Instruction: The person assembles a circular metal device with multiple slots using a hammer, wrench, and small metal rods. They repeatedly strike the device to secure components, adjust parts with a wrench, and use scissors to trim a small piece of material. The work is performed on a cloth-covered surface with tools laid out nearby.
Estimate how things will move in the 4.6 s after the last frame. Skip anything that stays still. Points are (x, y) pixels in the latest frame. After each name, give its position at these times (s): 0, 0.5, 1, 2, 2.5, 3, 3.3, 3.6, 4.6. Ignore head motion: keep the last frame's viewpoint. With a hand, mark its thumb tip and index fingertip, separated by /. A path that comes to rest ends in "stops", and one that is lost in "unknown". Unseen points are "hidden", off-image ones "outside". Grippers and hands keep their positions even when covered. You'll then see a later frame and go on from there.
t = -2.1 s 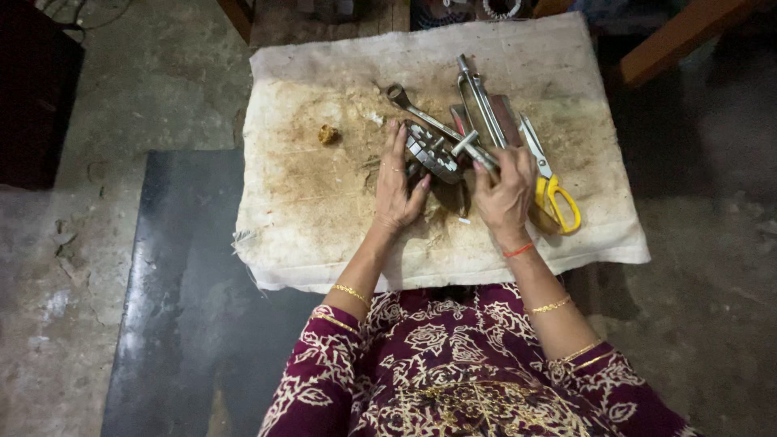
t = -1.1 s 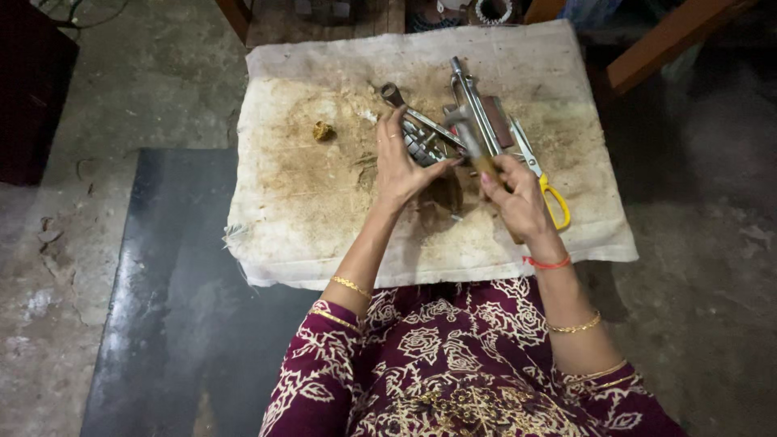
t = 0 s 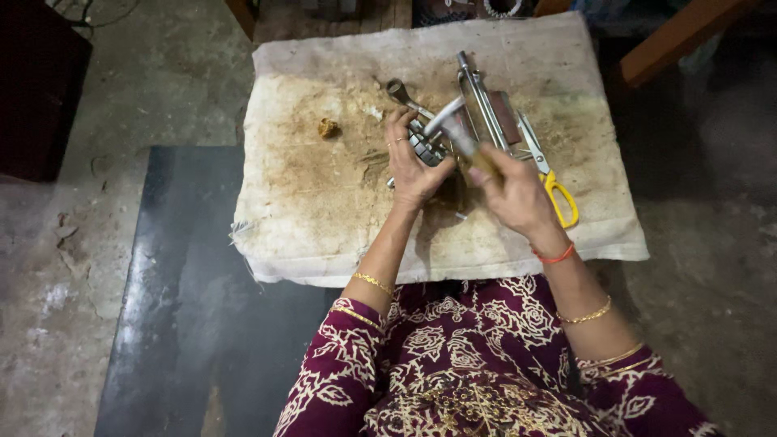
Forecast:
small hammer with wooden handle: (481, 160) (484, 161) (477, 174) (482, 177) (488, 172) (481, 175) (481, 174) (484, 180) (504, 178)
left hand: (447, 156)/(414, 113) (447, 157)/(414, 115) (452, 153)/(412, 115) (450, 158)/(412, 114) (443, 156)/(410, 114) (447, 160)/(412, 115) (445, 160)/(410, 114) (444, 159)/(410, 115) (438, 167)/(379, 90)
right hand: (475, 169)/(480, 148) (473, 173)/(477, 149) (471, 185)/(478, 155) (475, 187)/(485, 158) (478, 185)/(489, 157) (473, 182)/(481, 154) (473, 184)/(479, 154) (475, 192)/(484, 163) (498, 173)/(503, 165)

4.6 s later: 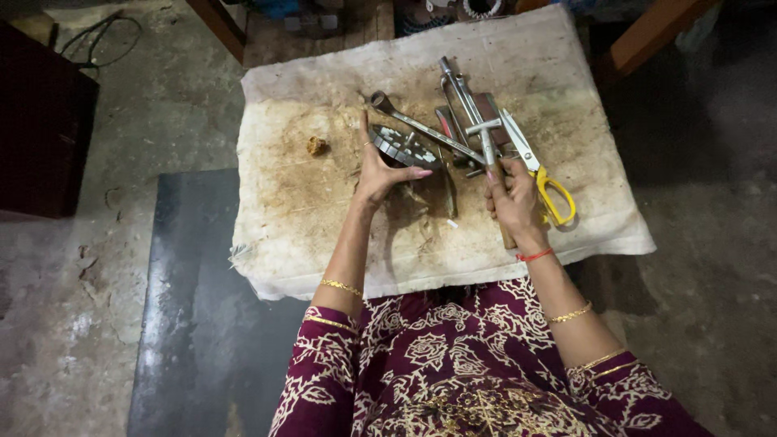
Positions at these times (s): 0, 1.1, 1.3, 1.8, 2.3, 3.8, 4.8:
small hammer with wooden handle: (495, 178) (491, 182) (479, 170) (461, 174) (458, 162) (454, 162) (445, 165)
left hand: (426, 174)/(361, 104) (447, 175)/(388, 113) (445, 184)/(387, 113) (442, 181)/(384, 116) (438, 180)/(381, 114) (443, 181)/(381, 111) (437, 171)/(394, 118)
right hand: (488, 174)/(493, 166) (483, 182)/(489, 165) (475, 184)/(481, 159) (455, 181)/(462, 151) (452, 179)/(456, 148) (450, 177)/(452, 147) (446, 174)/(445, 143)

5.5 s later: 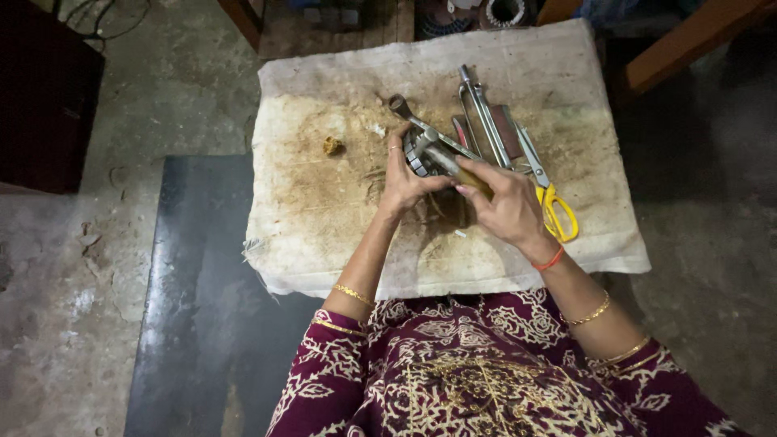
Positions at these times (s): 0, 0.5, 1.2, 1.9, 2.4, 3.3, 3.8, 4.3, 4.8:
small hammer with wooden handle: (467, 177) (463, 174) (522, 170) (575, 195) (575, 195) (575, 195) (575, 195) (554, 175) (554, 191)
round slotted metal stator with shaft: (426, 155) (430, 156) (434, 160) (436, 152) (431, 151) (429, 148) (426, 148) (446, 151) (432, 152)
left hand: (453, 178)/(412, 121) (453, 179)/(413, 122) (442, 198)/(408, 119) (393, 140)/(400, 124) (401, 134)/(412, 118) (400, 157)/(395, 153) (426, 118)/(436, 105) (464, 154)/(447, 111) (417, 119)/(434, 104)
right hand: (463, 185)/(463, 155) (464, 177)/(463, 145) (504, 169)/(521, 145) (433, 192)/(453, 181) (443, 180)/(453, 176) (453, 125)/(451, 111) (470, 122)/(478, 103) (505, 184)/(519, 171) (466, 199)/(474, 173)

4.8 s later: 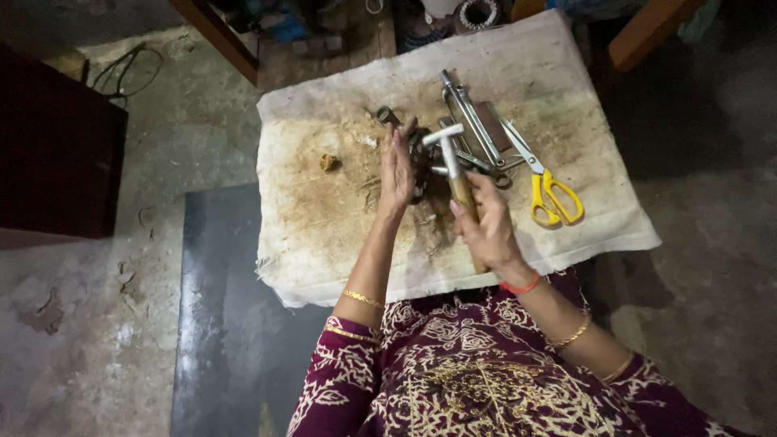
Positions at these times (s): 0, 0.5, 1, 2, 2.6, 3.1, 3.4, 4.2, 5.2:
small hammer with wooden handle: (461, 193) (439, 182) (434, 188) (426, 194) (428, 201) (449, 183) (457, 172) (441, 182) (474, 174)
left hand: (397, 135)/(414, 118) (358, 137)/(397, 123) (357, 135)/(378, 132) (351, 140)/(397, 126) (345, 143)/(387, 129) (380, 150)/(398, 125) (374, 148)/(396, 125) (372, 149)/(395, 130) (390, 151)/(386, 128)
right hand: (453, 204)/(459, 178) (428, 206)/(444, 170) (421, 218)/(427, 181) (421, 228)/(424, 197) (422, 233)/(429, 201) (439, 215)/(446, 183) (438, 206)/(453, 174) (428, 208)/(431, 190) (446, 205)/(463, 176)

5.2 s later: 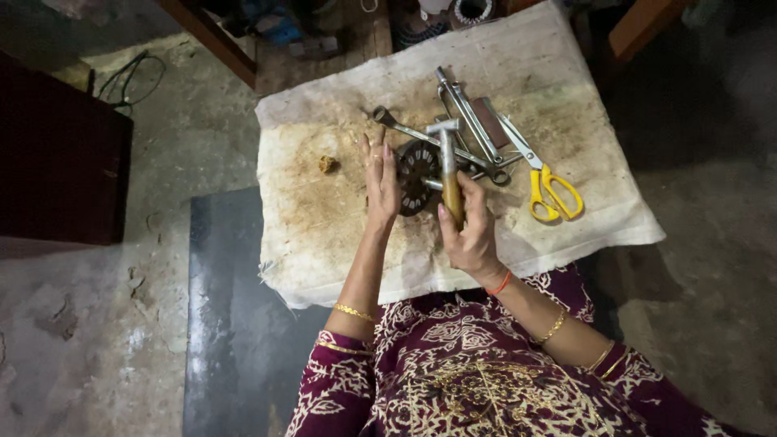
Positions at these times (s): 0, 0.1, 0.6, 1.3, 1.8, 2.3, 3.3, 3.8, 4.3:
small hammer with wooden handle: (452, 189) (446, 192) (430, 201) (434, 206) (454, 186) (444, 203) (440, 199) (437, 204) (481, 193)
left hand: (387, 152)/(382, 129) (386, 151)/(383, 129) (386, 148)/(388, 132) (384, 151)/(387, 133) (385, 153)/(388, 135) (396, 149)/(401, 139) (385, 153)/(393, 145) (377, 151)/(387, 146) (390, 160)/(382, 150)
right hand: (443, 207)/(459, 177) (439, 210)/(454, 182) (426, 218)/(433, 193) (431, 218)/(435, 200) (448, 202)/(456, 181) (437, 220)/(455, 183) (429, 211)/(440, 183) (429, 211)/(434, 188) (472, 201)/(471, 166)

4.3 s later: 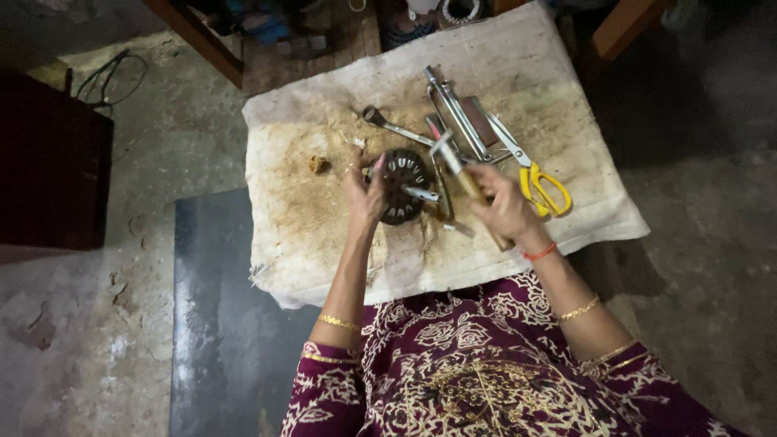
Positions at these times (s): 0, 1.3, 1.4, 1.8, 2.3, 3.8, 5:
small hammer with wooden handle: (472, 189) hidden hidden (499, 220) stops
round slotted metal stator with shaft: (399, 186) (396, 166) (393, 165) (391, 169) (394, 168) (390, 170) (384, 177)
pliers with olive handles: (439, 191) (454, 188) (447, 184) (420, 175) (413, 172) (422, 164) (404, 165)
left hand: (382, 158)/(374, 148) (385, 136)/(395, 122) (388, 140)/(405, 124) (385, 142)/(401, 130) (386, 134)/(390, 120) (377, 140)/(392, 133) (383, 133)/(369, 109)
right hand: (464, 199)/(462, 164) (483, 189)/(473, 174) (455, 177)/(455, 167) (427, 172)/(431, 165) (422, 170)/(424, 164) (419, 157)/(425, 153) (400, 156)/(406, 167)

